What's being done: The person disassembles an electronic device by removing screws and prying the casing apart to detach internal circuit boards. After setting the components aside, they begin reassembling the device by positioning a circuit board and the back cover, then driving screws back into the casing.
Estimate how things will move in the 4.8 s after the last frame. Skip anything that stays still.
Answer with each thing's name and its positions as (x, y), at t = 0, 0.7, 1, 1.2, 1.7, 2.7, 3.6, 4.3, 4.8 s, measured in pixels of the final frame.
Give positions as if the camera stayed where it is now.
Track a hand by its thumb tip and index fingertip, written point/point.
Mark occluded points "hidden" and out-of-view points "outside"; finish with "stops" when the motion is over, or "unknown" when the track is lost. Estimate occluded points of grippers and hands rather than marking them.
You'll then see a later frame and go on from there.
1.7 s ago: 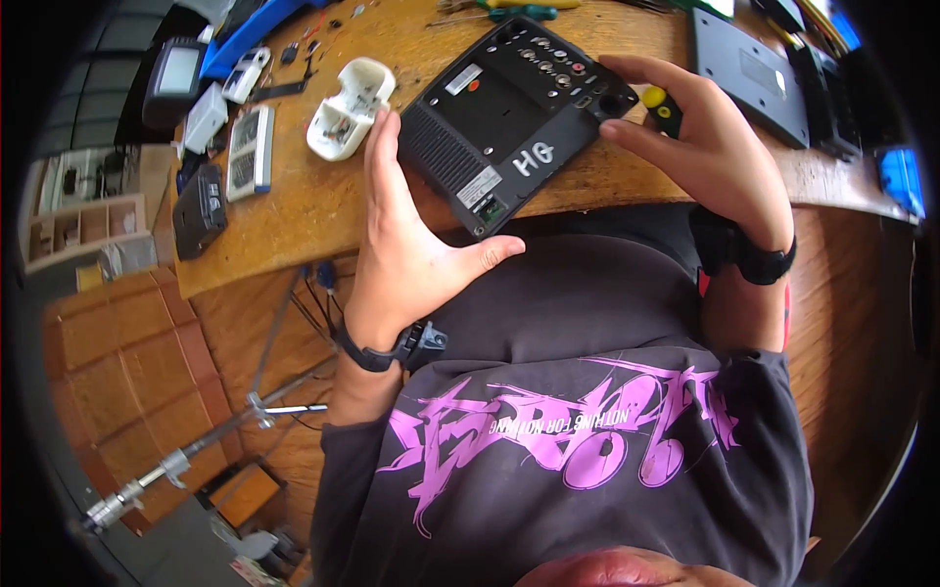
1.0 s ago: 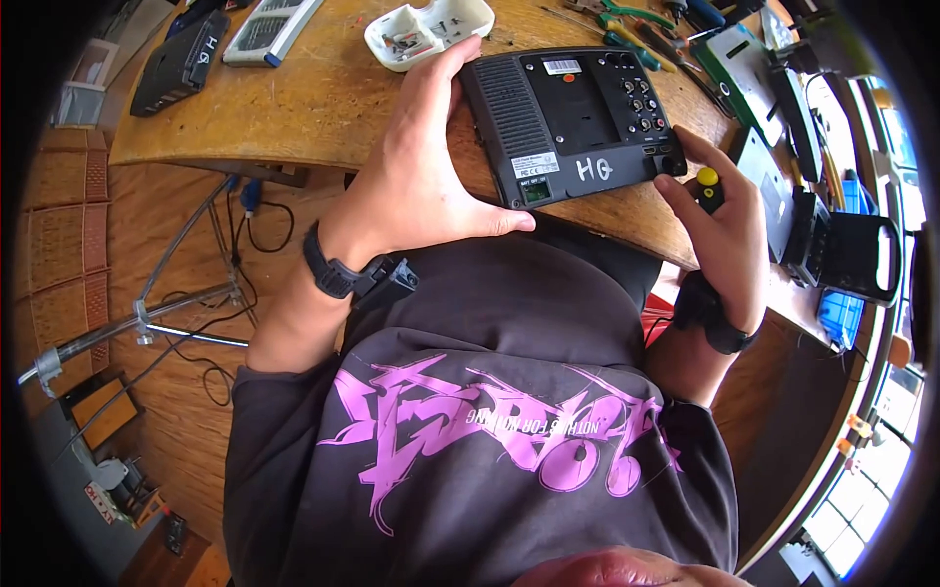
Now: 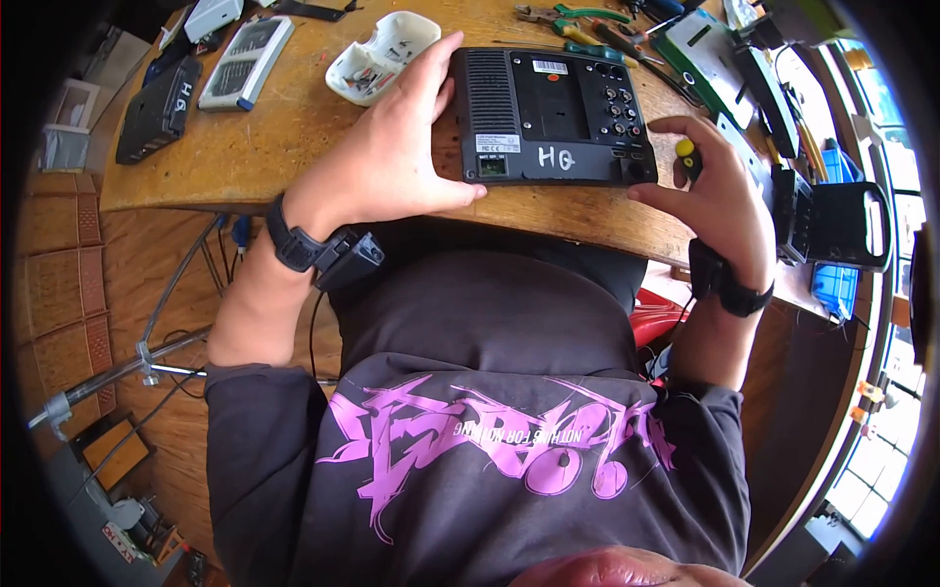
black monitor with rear connectors, marked HQ: (552, 117) (563, 102) (566, 109) (570, 105) (574, 95) (566, 99) (573, 96) (567, 86) (563, 97)
dark green screwdriver with yellow cap: (686, 164) (651, 106) (656, 115) (656, 112) (648, 109) (650, 125) (652, 122) stops
left hand: (472, 182)/(463, 36) (468, 147)/(550, 21) (466, 152)/(551, 27) (469, 154)/(562, 40) (475, 145)/(551, 31) (469, 142)/(556, 40) (470, 143)/(554, 30) (477, 142)/(539, 24) (457, 151)/(537, 41)
right hand: (639, 194)/(657, 134) (642, 176)/(617, 50) (654, 184)/(621, 54) (651, 188)/(623, 49) (651, 186)/(624, 47) (648, 201)/(629, 64) (652, 196)/(629, 62) (648, 184)/(624, 62) (647, 190)/(615, 61)

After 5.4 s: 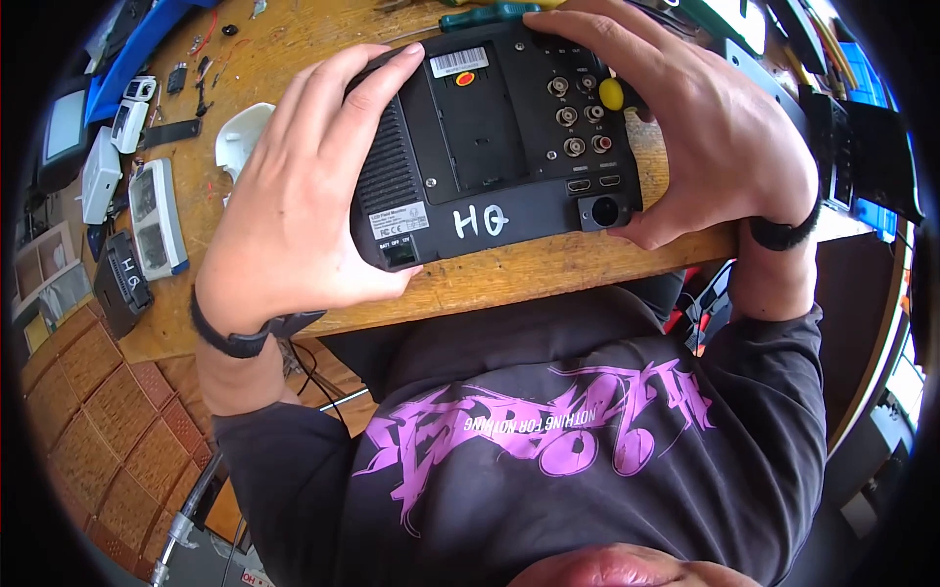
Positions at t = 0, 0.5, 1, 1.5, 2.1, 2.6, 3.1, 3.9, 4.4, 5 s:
black monitor with rear connectors, marked HQ: (488, 144) (463, 146) (437, 59) (436, 84) (432, 91) (425, 56) (442, 54) (450, 83) (464, 108) (468, 124)
dark green screwdriver with yellow cap: (623, 97) (670, 104) (725, 44) (731, 89) (748, 91) (732, 89) (736, 86) (763, 104) (769, 130) (742, 166)
left hand: (381, 238)/(424, 52) (345, 297)/(357, 65) (379, 168)/(300, 32) (373, 200)/(287, 64) (420, 207)/(311, 56) (276, 175)/(250, 58) (307, 159)/(288, 56) (298, 186)/(290, 85) (314, 224)/(293, 105) (371, 230)/(382, 186)
right hand: (631, 214)/(559, 7) (631, 211)/(575, 67) (591, 118)/(607, 2) (592, 156)/(633, 22) (583, 139)/outside (578, 112)/outside (588, 101)/outside (598, 146)/(619, 6) (610, 147)/(641, 25) (645, 179)/(659, 105)

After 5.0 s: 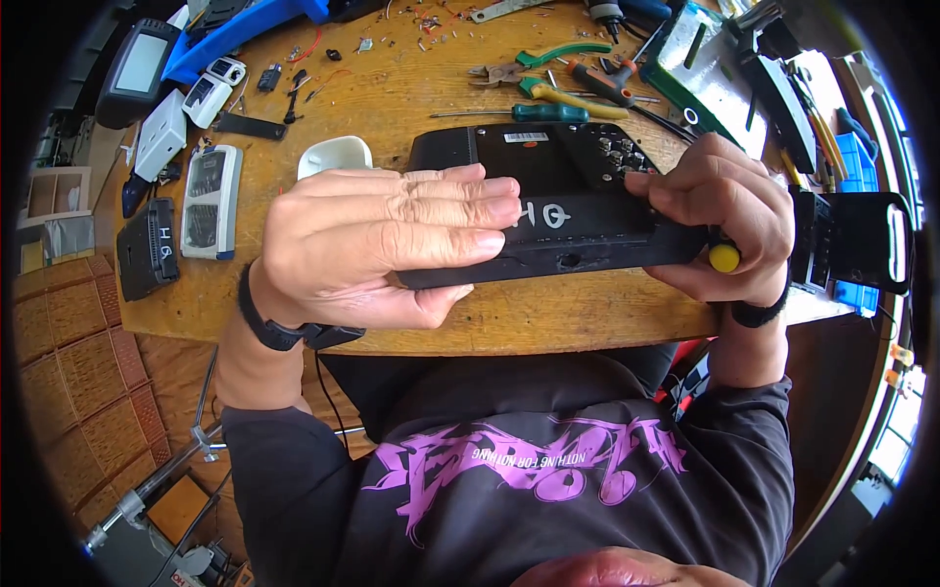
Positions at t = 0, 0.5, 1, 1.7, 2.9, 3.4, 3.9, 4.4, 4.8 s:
black monitor with rear connectors, marked HQ: (546, 205) (540, 187) (560, 174) (547, 195) (533, 214) (532, 209) (538, 205) (530, 209) (524, 206)
dark green screwdriver with yellow cap: (720, 252) (733, 236) (742, 218) (733, 253) (701, 272) (694, 271) (698, 271) (661, 285) (652, 289)
left hand: (454, 266)/(490, 234) (471, 259)/(467, 169) (462, 246)/(420, 156) (455, 286)/(415, 224) (463, 302)/(504, 182) (481, 305)/(524, 171) (485, 299)/(514, 168) (478, 291)/(508, 172) (487, 251)/(504, 176)
right hand: (653, 262)/(669, 211) (652, 241)/(675, 185) (642, 209)/(684, 160) (651, 265)/(683, 212) (653, 283)/(674, 247) (645, 282)/(669, 244) (650, 278)/(672, 245) (643, 291)/(629, 252) (638, 292)/(620, 257)

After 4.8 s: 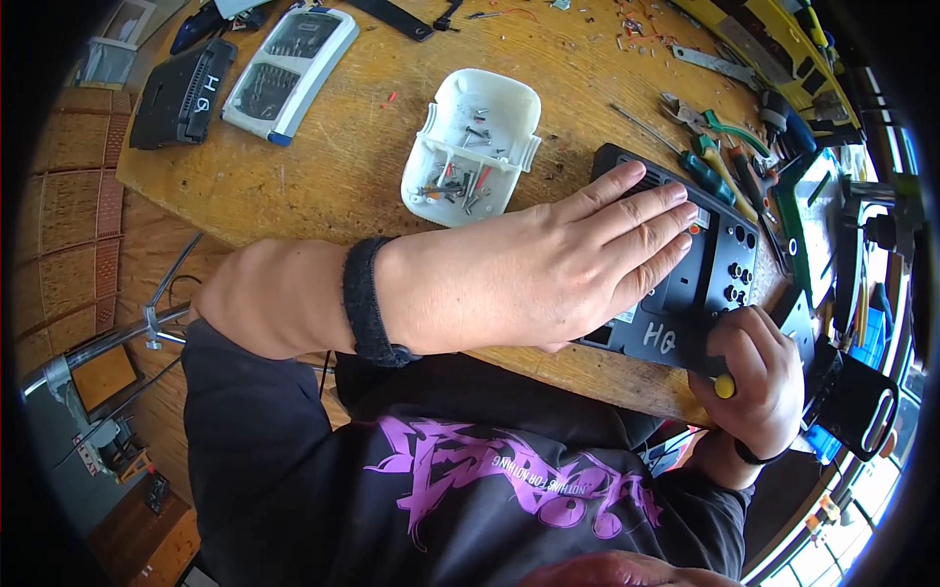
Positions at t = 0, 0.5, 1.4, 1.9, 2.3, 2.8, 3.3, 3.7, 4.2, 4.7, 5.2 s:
dark green screwdriver with yellow cap: (723, 383) (754, 398) (737, 92) (532, 39) (520, 68) (673, 42) (796, 378) (731, 386) (718, 385) (712, 386) (707, 379)
left hand: (621, 290)/(675, 231) (606, 293)/(669, 232) (566, 320)/(678, 234) (606, 290)/(653, 241) (600, 289)/(644, 247) (606, 293)/(678, 221) (569, 307)/(672, 234) (566, 289)/(686, 240) (561, 292)/(685, 238) (563, 290)/(684, 238) (569, 290)/(680, 234)
right hand: (702, 377)/(717, 348) (711, 372)/(734, 354) (709, 104)/(722, 46) (516, 75)/(507, 6) (502, 110)/(490, 42) (673, 62)/outside (794, 440)/(845, 342) (732, 410)/(776, 346) (714, 407)/(760, 352) (704, 406)/(752, 351) (690, 397)/(741, 353)

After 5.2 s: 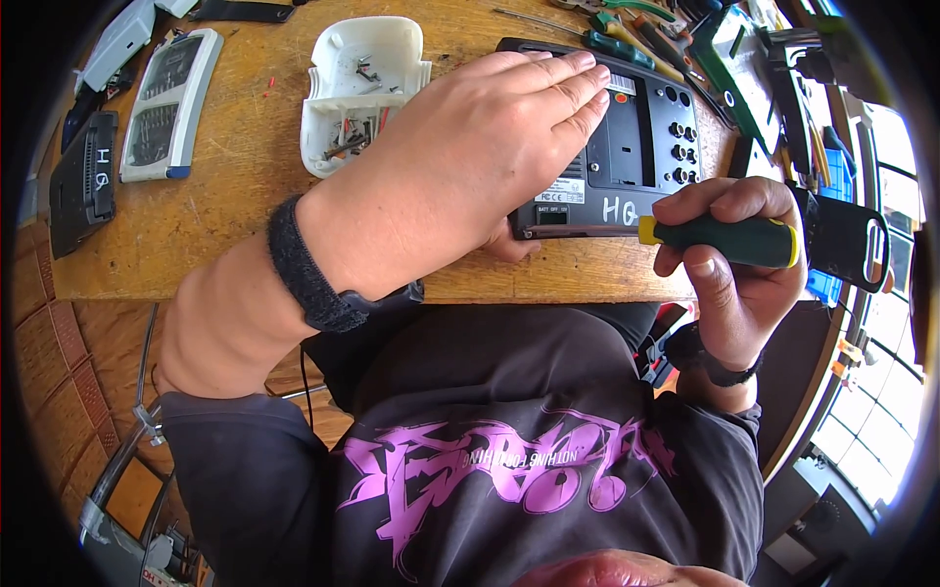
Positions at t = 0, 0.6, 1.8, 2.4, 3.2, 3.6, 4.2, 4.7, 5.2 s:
black monitor with rear connectors, marked HQ: (605, 141) (605, 141) (606, 141) (606, 140) (597, 149) (597, 153) (598, 150) (612, 150) (618, 173)
dark green screwdriver with yellow cap: (693, 235) (709, 264) (691, 315) (680, 307) (675, 307) (662, 298) (671, 275) (681, 291) (681, 320)
left hand: (509, 204)/(604, 101) (515, 204)/(600, 102) (503, 205)/(606, 98) (509, 204)/(598, 98) (521, 215)/(551, 33) (507, 210)/(549, 43) (500, 218)/(553, 37) (505, 211)/(570, 39) (507, 222)/(586, 58)
right hand: (683, 260)/(719, 197) (694, 293)/(741, 229) (637, 365)/(720, 295) (609, 345)/(701, 285) (607, 305)/(700, 274) (604, 289)/(678, 258) (621, 268)/(683, 232) (619, 283)/(699, 251) (625, 317)/(701, 288)

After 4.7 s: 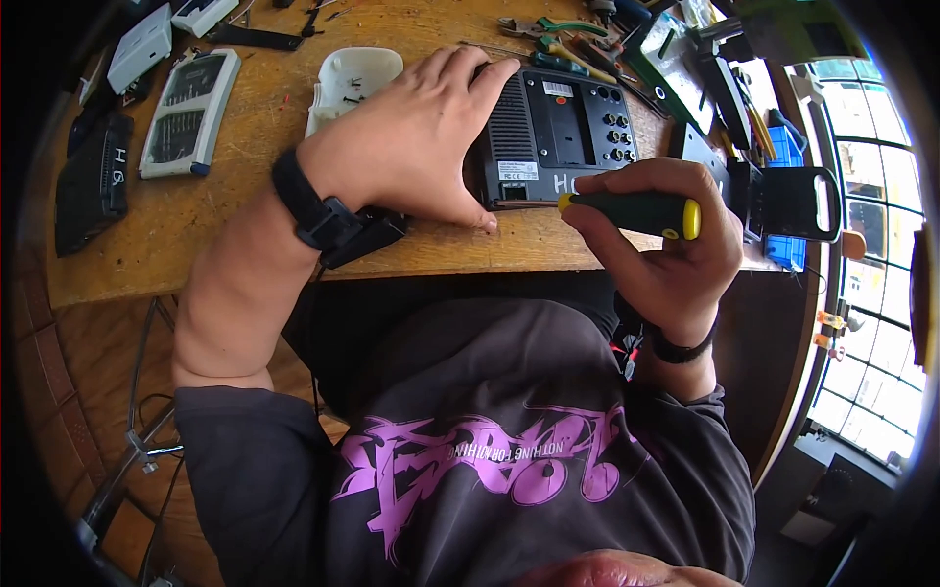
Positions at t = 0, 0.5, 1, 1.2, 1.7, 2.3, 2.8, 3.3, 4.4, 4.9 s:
black monitor with rear connectors, marked HQ: (555, 138) (562, 154) (578, 212) (578, 238) (591, 245) (574, 238) (570, 235) (584, 237) stops
dark green screwdriver with yellow cap: (611, 210) (617, 231) (631, 291) (627, 328) (621, 318) (616, 323) (624, 322) (728, 266) (669, 284) (665, 283)
left hand: (476, 199)/(516, 59) (479, 206)/(528, 71) (493, 264)/(549, 130) (494, 291)/(549, 157) (504, 298)/(564, 185) (515, 297)/(502, 281) (499, 291)/(501, 283) (495, 291)/(498, 282) (494, 276)/(499, 281) (493, 272)/(499, 277)
right hand: (565, 215)/(616, 177) (574, 239)/(623, 201) (593, 297)/(634, 268) (590, 338)/(631, 311) (584, 337)/(623, 299) (579, 336)/(618, 298) (587, 338)/(623, 295) (709, 268)/(699, 264) (648, 277)/(632, 275) (645, 272)/(639, 273)

